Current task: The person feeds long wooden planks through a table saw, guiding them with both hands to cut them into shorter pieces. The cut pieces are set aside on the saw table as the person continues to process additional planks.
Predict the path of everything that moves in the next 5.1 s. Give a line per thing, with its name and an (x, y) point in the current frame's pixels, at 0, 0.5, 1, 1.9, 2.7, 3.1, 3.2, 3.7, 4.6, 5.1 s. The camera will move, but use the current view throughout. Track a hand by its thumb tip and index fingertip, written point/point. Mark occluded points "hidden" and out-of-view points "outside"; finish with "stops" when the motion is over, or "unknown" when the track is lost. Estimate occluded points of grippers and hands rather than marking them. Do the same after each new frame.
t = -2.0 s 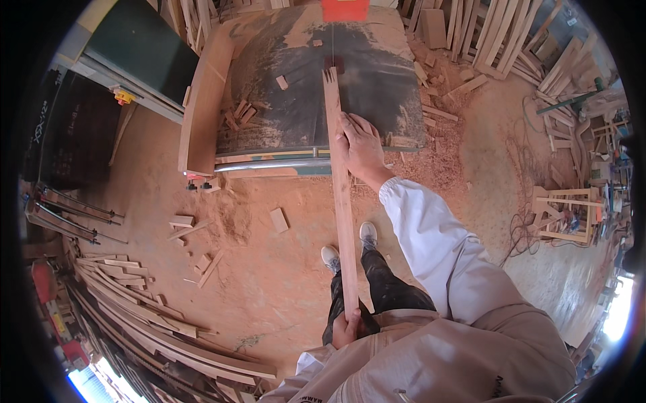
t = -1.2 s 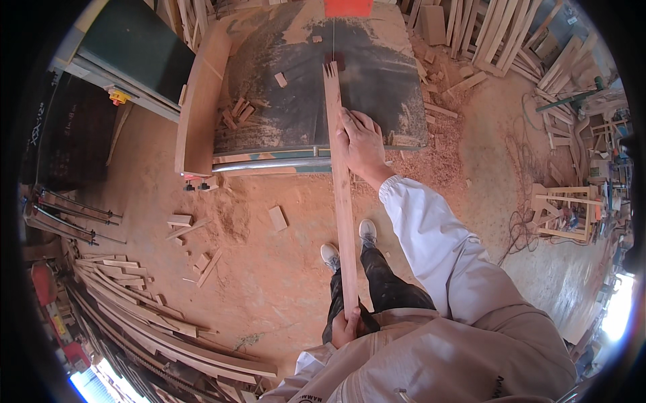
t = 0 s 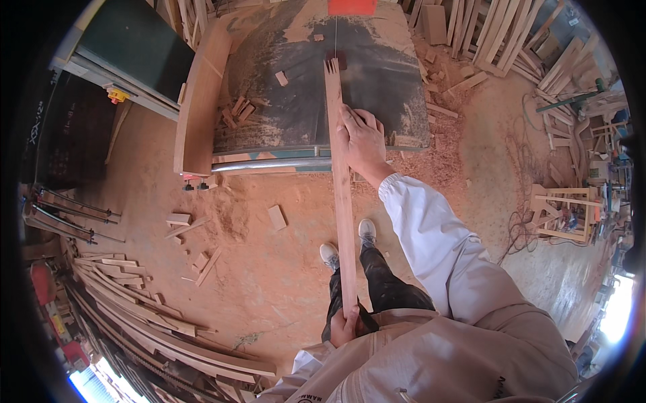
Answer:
long wooden plank: (341, 186) (341, 186) (340, 183) (337, 175) (311, 188) (303, 178) (299, 182) (311, 204) (319, 193) (320, 191)
small wooden offcut: hidden hidden hidden hidden (332, 55) (326, 60) (324, 61) (289, 74) stops
left hand: (354, 306)/(357, 318) (352, 307)/(356, 318) (350, 303)/(354, 317) (346, 291)/(349, 307) (317, 304)/(319, 315) (297, 285)/(297, 299) (296, 291)/(297, 304) (318, 314)/(320, 325) (314, 305)/(318, 320) (314, 303)/(317, 318)
right hand: (341, 128)/(344, 107) (341, 129)/(344, 108) (340, 124)/(342, 106) (337, 112)/(340, 95) (296, 168)/(320, 135) (295, 154)/(321, 123) (287, 164)/(312, 132) (303, 193)/(326, 157) (325, 152)/(332, 126) (325, 150)/(333, 123)

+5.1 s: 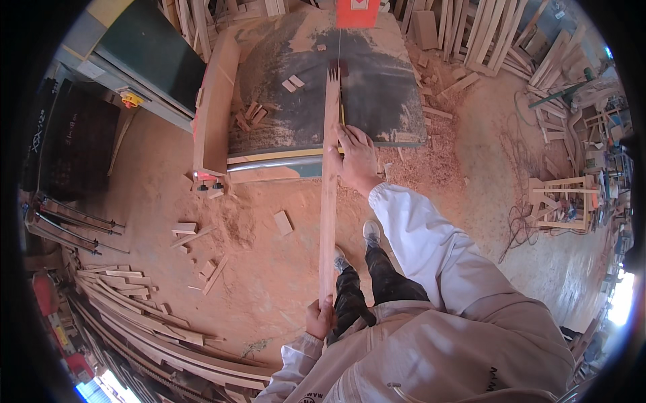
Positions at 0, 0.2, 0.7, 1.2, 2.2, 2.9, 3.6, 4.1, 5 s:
long wooden plank: (329, 187) (330, 187) (328, 186) (328, 184) (327, 169) (322, 213) (316, 207) (337, 160) (409, 106)
left hand: (327, 296)/(330, 311) (327, 295)/(331, 311) (326, 294)/(330, 309) (324, 293)/(328, 309) (323, 273)/(325, 291) (316, 320)/(318, 332) (316, 309)/(318, 315) (348, 265)/(347, 262) (381, 102)/(391, 114)
right hand: (332, 149)/(338, 125) (332, 148)/(338, 124) (332, 147)/(338, 123) (331, 146)/(338, 121) (331, 127)/(338, 110) (326, 188)/(332, 181) (310, 208)/(313, 201) (349, 181)/(357, 145) (417, 115)/(407, 93)

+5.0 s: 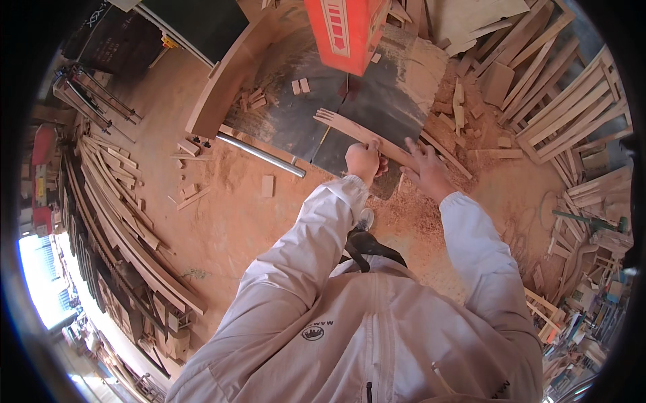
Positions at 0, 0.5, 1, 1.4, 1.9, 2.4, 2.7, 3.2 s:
long wooden plank: (402, 156) (412, 143) (414, 138) (416, 134) (419, 132) (421, 128) (433, 139) (402, 200)
left hand: (377, 139)/(379, 155) (383, 125)/(389, 139) (383, 123)/(389, 133) (386, 117)/(392, 126) (387, 114)/(394, 122) (390, 108)/(396, 119) (374, 145)/(373, 152) (282, 182)/(283, 182)
right hand: (405, 168)/(407, 143) (425, 159)/(423, 136) (428, 155)/(424, 133) (429, 151)/(426, 128) (431, 148)/(428, 125) (430, 144)/(429, 123) (441, 159)/(447, 138) (410, 229)/(420, 208)

